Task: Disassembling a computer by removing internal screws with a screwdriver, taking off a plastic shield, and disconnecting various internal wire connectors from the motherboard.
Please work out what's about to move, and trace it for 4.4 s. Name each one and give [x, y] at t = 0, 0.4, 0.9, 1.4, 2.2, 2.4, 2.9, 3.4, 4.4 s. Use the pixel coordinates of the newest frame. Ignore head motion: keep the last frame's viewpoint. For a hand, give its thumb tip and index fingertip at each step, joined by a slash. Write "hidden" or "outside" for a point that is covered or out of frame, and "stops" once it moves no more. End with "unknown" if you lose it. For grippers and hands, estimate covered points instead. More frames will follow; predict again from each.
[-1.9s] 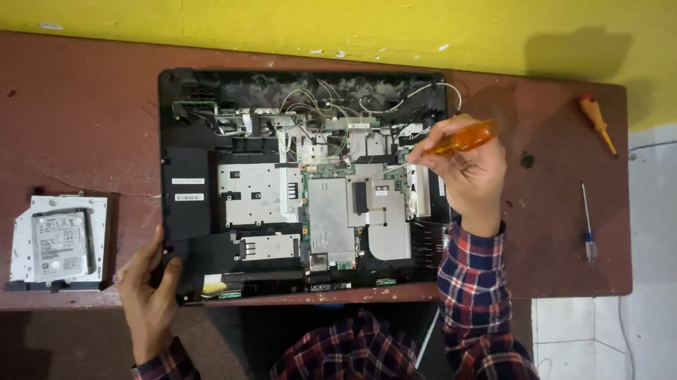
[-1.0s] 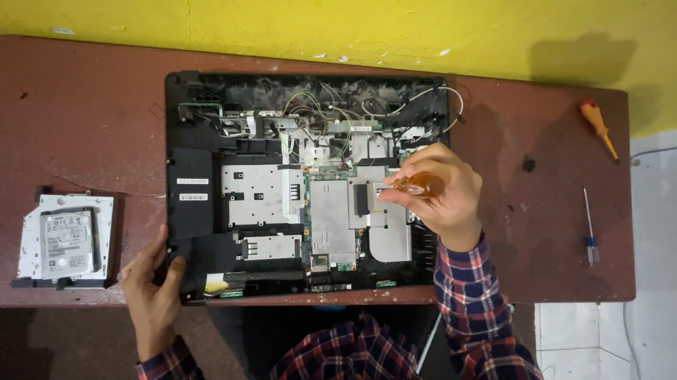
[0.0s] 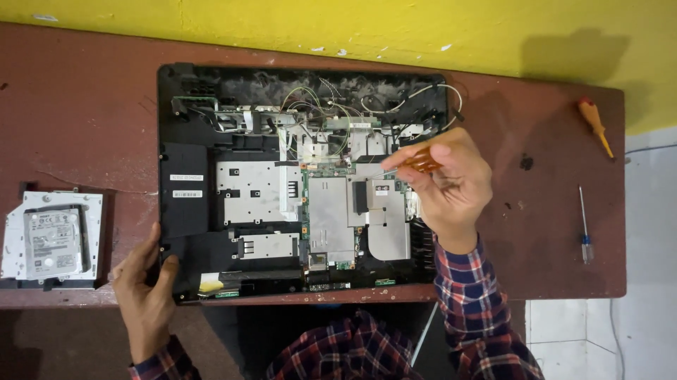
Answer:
long screwdriver with translucent amber handle: [415, 163] [436, 148] [425, 161] [415, 163] [423, 156] [434, 160] stops
right hand: [410, 170]/[433, 147] [440, 158]/[449, 127] [446, 166]/[451, 121] [426, 172]/[443, 158] [437, 162]/[449, 115] [458, 180]/[443, 137] [449, 161]/[406, 150] [443, 159]/[406, 158] [447, 175]/[423, 156]

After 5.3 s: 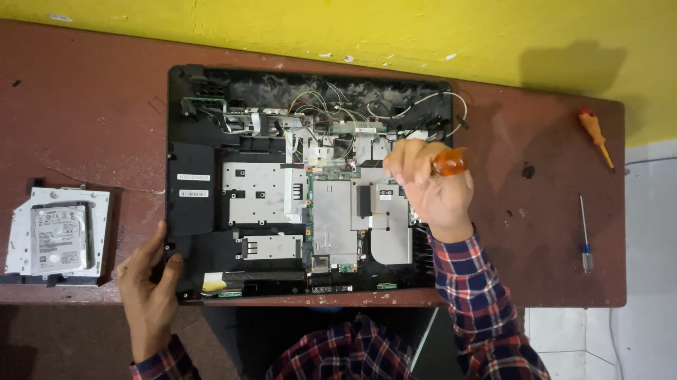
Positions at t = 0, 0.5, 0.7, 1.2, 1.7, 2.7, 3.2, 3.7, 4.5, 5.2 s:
long screwdriver with translucent amber handle: [443, 164] [439, 162] [439, 159] [419, 184] [418, 164] [434, 168] [450, 227] [445, 226] [422, 229] [408, 236]
right hand: [441, 156]/[422, 186] [449, 167]/[412, 167] [449, 154]/[413, 176] [397, 198]/[391, 179] [430, 172]/[453, 146] [419, 173]/[419, 164] [444, 229]/[514, 231] [435, 226]/[496, 231] [415, 233]/[458, 233] [399, 239]/[424, 229]

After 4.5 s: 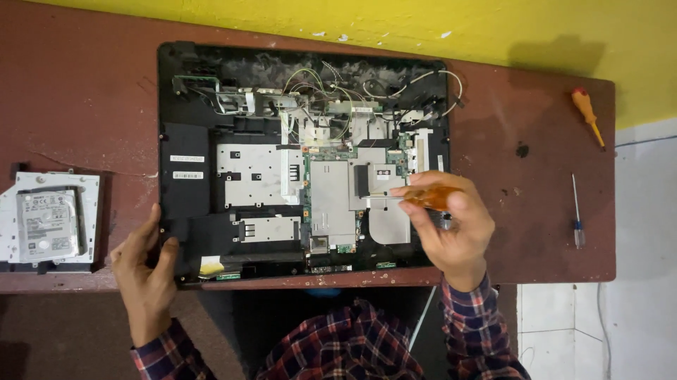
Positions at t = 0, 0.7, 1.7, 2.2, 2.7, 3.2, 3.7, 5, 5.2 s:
long screwdriver with translucent amber handle: [418, 196] [403, 202] [409, 189] [409, 191] [405, 199] [412, 203] [411, 203] [409, 199] [412, 205]
right hand: [410, 204]/[454, 193] [394, 208]/[420, 193] [425, 194]/[421, 182] [434, 200]/[425, 177] [418, 212]/[421, 188] [413, 219]/[441, 205] [410, 223]/[435, 213] [424, 211]/[435, 204] [399, 214]/[436, 209]

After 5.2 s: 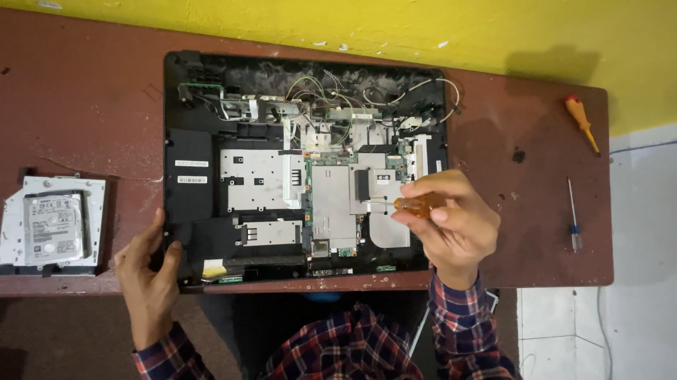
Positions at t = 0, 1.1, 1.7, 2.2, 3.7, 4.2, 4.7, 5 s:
long screwdriver with translucent amber handle: [410, 205] [407, 195] [411, 199] [402, 196] [411, 201] [401, 198] [423, 211] [526, 214]
right hand: [398, 213]/[433, 208] [399, 205]/[433, 188] [408, 208]/[446, 193] [407, 223]/[436, 195] [395, 207]/[440, 182] [407, 205]/[422, 189] [419, 209]/[459, 206] [539, 213]/[619, 240]

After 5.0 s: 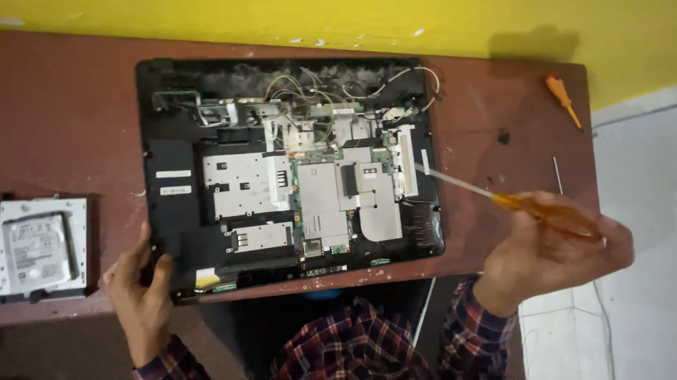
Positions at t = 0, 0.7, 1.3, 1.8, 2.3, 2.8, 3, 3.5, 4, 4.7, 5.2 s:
long screwdriver with translucent amber handle: [506, 201] [451, 185] [445, 160] stops
silver-grey shield plate with black pad: [348, 196] [348, 196] [349, 199] [357, 196] [365, 215] [337, 208] [267, 197] [53, 143] [45, 136] [45, 123] [45, 123]
left hand: [166, 256]/[146, 228] [165, 253]/[147, 225] [167, 252]/[150, 225] [171, 253]/[151, 224] [166, 253]/[149, 222] [169, 255]/[151, 224] [167, 253]/[153, 224] [171, 257]/[155, 223] [142, 264]/[135, 231] [150, 257]/[145, 225] [166, 250]/[147, 221]
right hand: [521, 198]/[598, 220] [452, 214]/[463, 210] [354, 203]/[345, 166] [357, 195]/[350, 162] [373, 206]/[367, 173] [344, 201]/[340, 164] [271, 195]/[260, 148] [49, 136]/outside [24, 128]/[6, 91] [277, 163]/[275, 153] [429, 234]/[430, 224]

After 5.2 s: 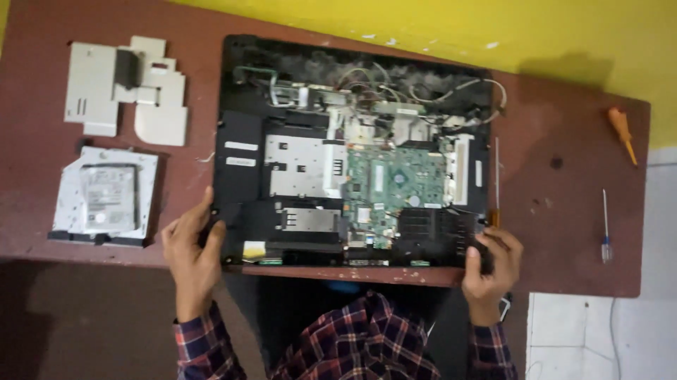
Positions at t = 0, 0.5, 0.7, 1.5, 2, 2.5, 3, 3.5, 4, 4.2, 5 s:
left hand: [221, 223]/[208, 192] [219, 220]/[209, 187] [218, 220]/[207, 187] [211, 213]/[206, 196] [219, 210]/[206, 193] [217, 210]/[206, 197] [213, 206]/[206, 196] stops
right hand: [476, 247]/[479, 238] [483, 243]/[475, 237] [485, 248]/[476, 239] [489, 244]/[481, 239] [494, 240]/[482, 235] [494, 237]/[480, 233] [486, 234]/[495, 221] [480, 233]/[482, 222] [480, 232]/[475, 222] [479, 230]/[474, 221] [417, 205]/[417, 195]

